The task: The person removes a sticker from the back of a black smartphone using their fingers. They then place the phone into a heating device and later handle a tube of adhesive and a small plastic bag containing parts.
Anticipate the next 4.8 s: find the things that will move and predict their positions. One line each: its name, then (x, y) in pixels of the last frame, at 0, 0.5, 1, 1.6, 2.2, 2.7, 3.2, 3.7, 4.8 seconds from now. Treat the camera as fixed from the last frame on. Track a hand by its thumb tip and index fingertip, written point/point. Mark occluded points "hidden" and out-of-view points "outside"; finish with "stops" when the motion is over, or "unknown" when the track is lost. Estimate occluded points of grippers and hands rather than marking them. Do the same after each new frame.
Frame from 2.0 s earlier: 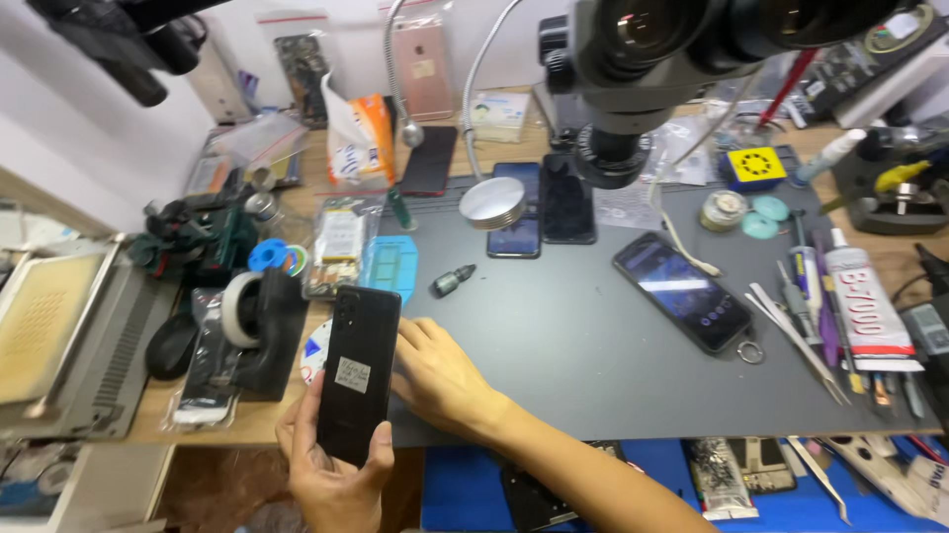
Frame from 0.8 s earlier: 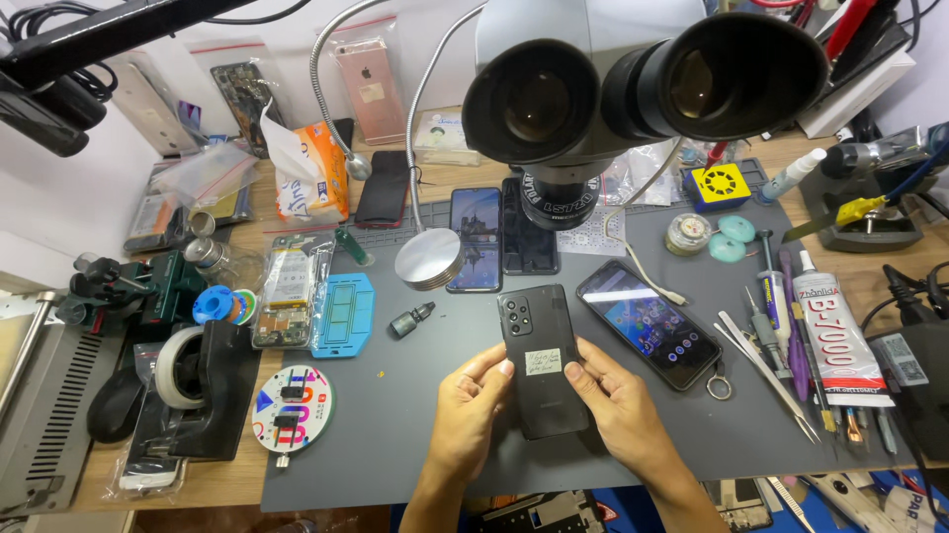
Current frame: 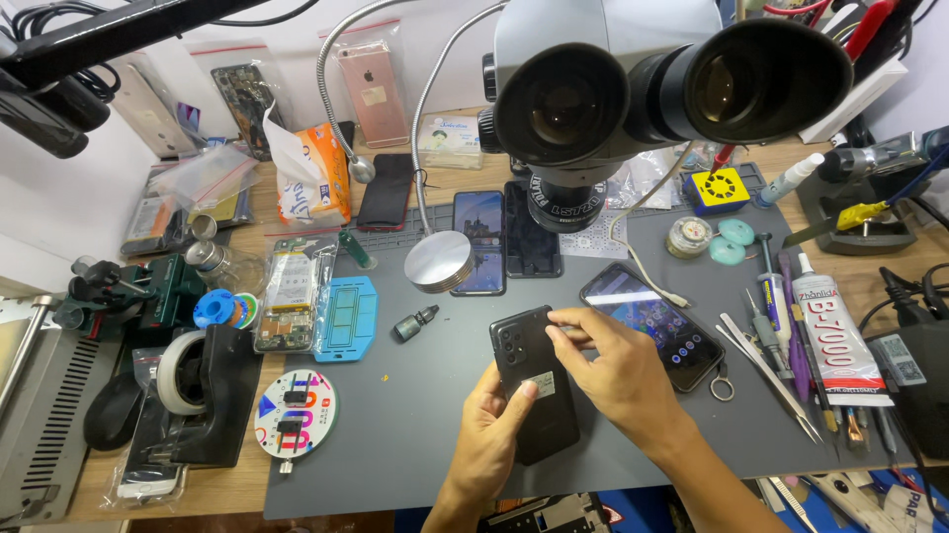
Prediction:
black smartphone with white label: (535, 385) (533, 387) (533, 386) (535, 385) (535, 383) (526, 369) (522, 372) (516, 381) (487, 387)
left hand: (533, 382)/(538, 341) (536, 380)/(543, 339) (535, 380)/(542, 339) (539, 382)/(544, 339) (539, 383)/(544, 339) (534, 394)/(524, 342) (527, 395)/(525, 349) (513, 383)/(516, 355) (472, 364)/(477, 339)
right hand: (555, 339)/(553, 321) (553, 334)/(539, 306) (548, 337)/(538, 304) (554, 328)/(542, 307) (562, 323)/(545, 307) (552, 337)/(547, 329) (551, 343)/(553, 315) (560, 336)/(555, 336) (567, 396)/(564, 388)

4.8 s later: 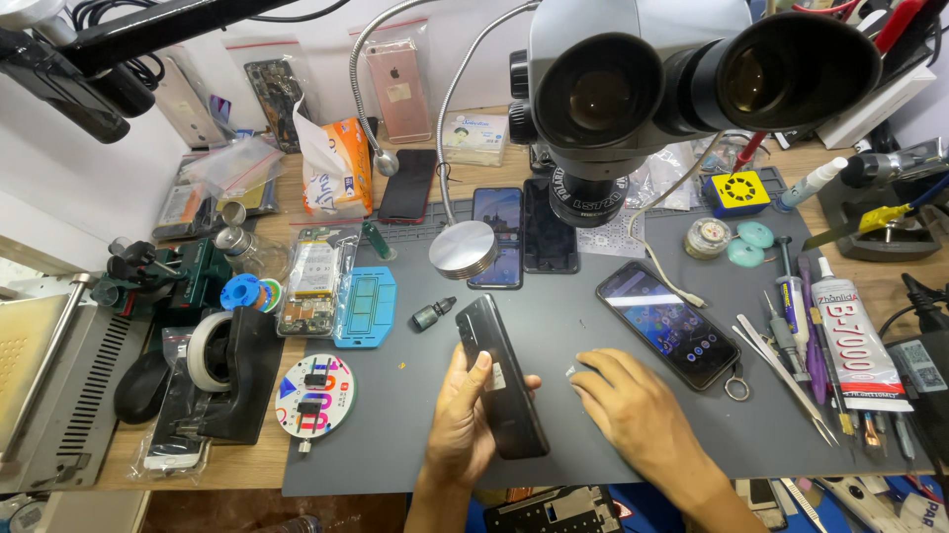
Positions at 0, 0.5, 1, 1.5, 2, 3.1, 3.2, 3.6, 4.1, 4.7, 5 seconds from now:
black smartphone with white label: (501, 376) (518, 370) (520, 370) (517, 359) (516, 361) (513, 357) (515, 359) (508, 366) (508, 367) (505, 367) (502, 372)
left hand: (487, 353)/(493, 330) (512, 370)/(491, 322) (524, 372)/(526, 340) (526, 369)/(528, 336) (524, 377)/(528, 344) (523, 374)/(519, 341) (525, 374)/(517, 335) (514, 367)/(510, 338) (522, 373)/(517, 345) (518, 374)/(514, 351) (514, 382)/(508, 356)
right hand: (579, 389)/(577, 382) (555, 374)/(547, 352) (552, 361)/(551, 362) (543, 349)/(554, 363) (541, 351)/(542, 357) (540, 356)/(537, 340) (544, 353)/(546, 345) (552, 356)/(546, 332) (537, 362)/(536, 349) (537, 363)/(531, 347) (539, 361)/(530, 354)

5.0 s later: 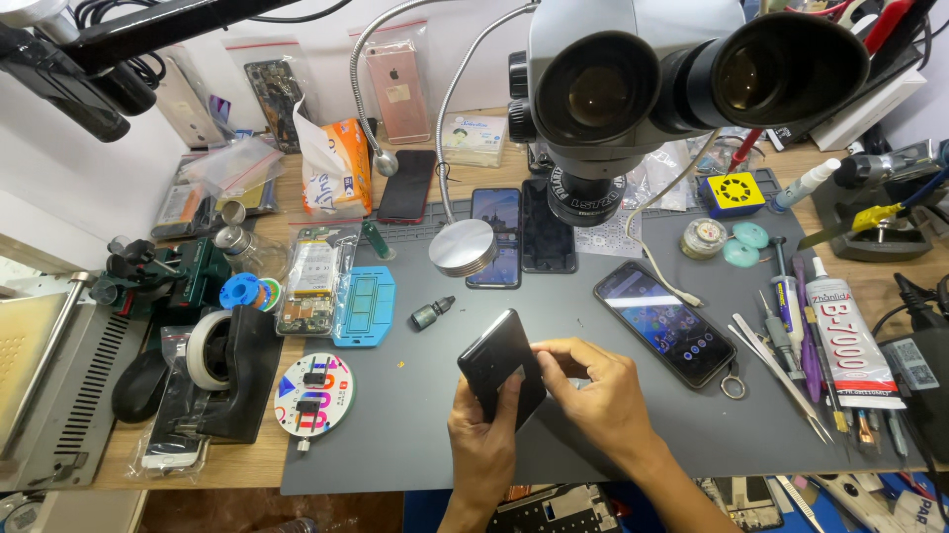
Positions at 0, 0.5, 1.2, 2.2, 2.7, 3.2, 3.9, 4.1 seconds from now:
black smartphone with white label: (504, 372) (504, 389) (495, 419) (497, 383) (490, 365) (501, 360) (492, 368) (499, 371)
left hand: (517, 381)/(510, 356) (507, 381)/(499, 355) (499, 407)/(495, 373) (491, 373)/(493, 352) (506, 388)/(496, 338) (527, 395)/(504, 338) (519, 401)/(500, 350) (526, 407)/(512, 354)
right hand: (542, 361)/(532, 353) (549, 379)/(537, 381) (533, 402)/(532, 412) (632, 402)/(584, 373) (554, 405)/(547, 380) (554, 393)/(551, 391) (539, 390)/(542, 400) (538, 390)/(542, 400)

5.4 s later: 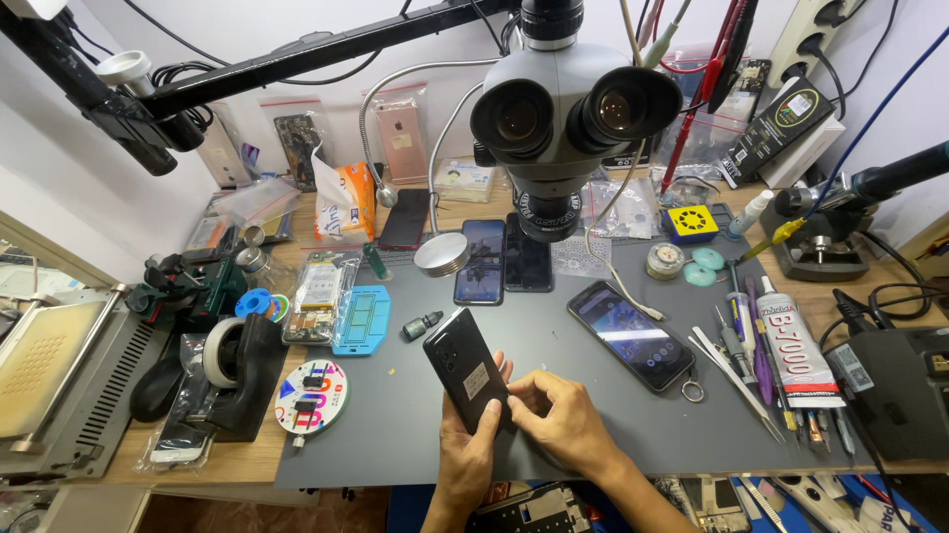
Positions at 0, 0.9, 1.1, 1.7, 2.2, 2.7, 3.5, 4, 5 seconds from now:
black smartphone with white label: (470, 375) (460, 376) (464, 378) (460, 383) (445, 375) stops
left hand: (497, 404)/(477, 357) (486, 404)/(459, 356) (489, 404)/(469, 356) (483, 404)/(473, 359) (467, 389)/(453, 351) (467, 391)/(451, 353) (469, 392)/(454, 354) (467, 392)/(453, 354) (458, 392)/(451, 353)
right hand: (510, 402)/(508, 399) (514, 398)/(506, 382) (509, 400)/(505, 401) (521, 395)/(522, 401) (556, 367)/(552, 368) (571, 417)/(554, 389) (600, 423)/(554, 394) (566, 373)/(554, 364) (565, 365)/(582, 370)

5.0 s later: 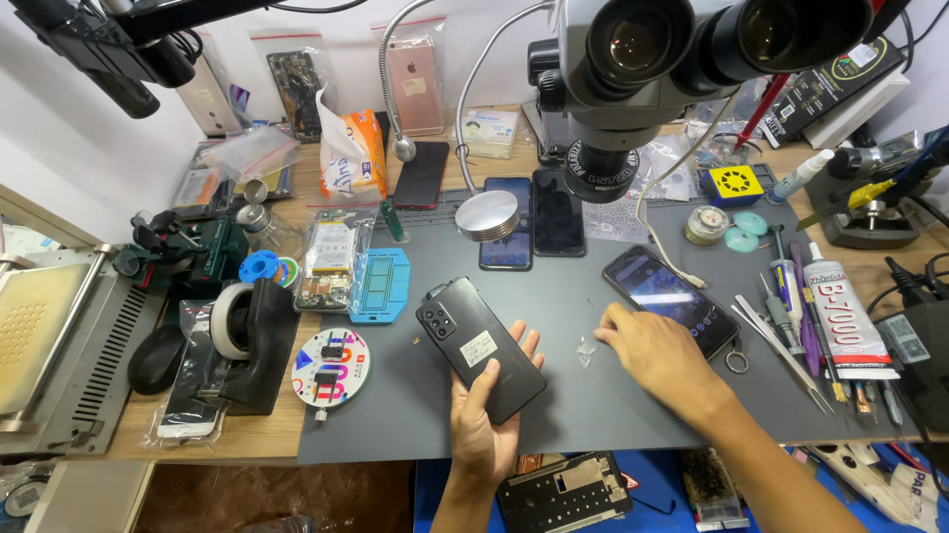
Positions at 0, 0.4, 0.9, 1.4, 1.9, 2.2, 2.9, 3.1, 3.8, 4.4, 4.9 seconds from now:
black smartphone with white label: (479, 349) (495, 338) (530, 400) (535, 405) (536, 406) (536, 409) (529, 406) (530, 408) (523, 416) (496, 383) (516, 385)
left hand: (496, 363)/(482, 321) (497, 385)/(480, 316) (539, 383)/(550, 346) (553, 393)/(555, 354) (552, 394)/(556, 356) (554, 397)/(558, 358) (543, 394)/(545, 353) (549, 401)/(547, 355) (529, 398)/(538, 366) (497, 369)/(507, 338) (525, 377)/(522, 337)
right hand: (599, 333)/(615, 338) (555, 357)/(536, 344) (571, 319)/(554, 310) (564, 346)/(551, 327) (559, 353)/(550, 332) (559, 347)/(553, 340) (548, 349)/(547, 337) (553, 342)/(551, 349) (556, 346)/(554, 351) (606, 372)/(592, 359) (554, 382)/(545, 368)

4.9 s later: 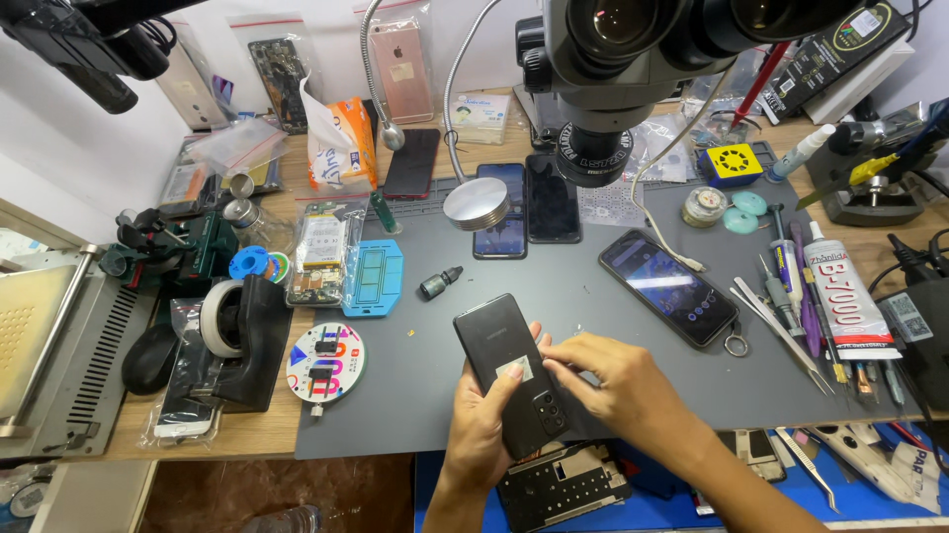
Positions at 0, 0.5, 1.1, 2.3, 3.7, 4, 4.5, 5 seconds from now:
black smartphone with white label: (512, 375) (514, 375) (512, 375) (499, 376) (471, 352) (476, 354) stops
left hand: (520, 367)/(517, 326) (522, 366)/(519, 328) (525, 368)/(524, 327) (512, 368)/(505, 324) (480, 344)/(481, 310) (481, 345)/(478, 304) (503, 357)/(493, 303) (500, 356)/(492, 304)
right hand: (550, 370)/(540, 357) (543, 363)/(547, 369) (537, 354)/(541, 362) (543, 351)/(533, 356) (622, 366)/(584, 346) (584, 376)/(575, 364) (540, 389)/(532, 377) (537, 377)/(525, 374)

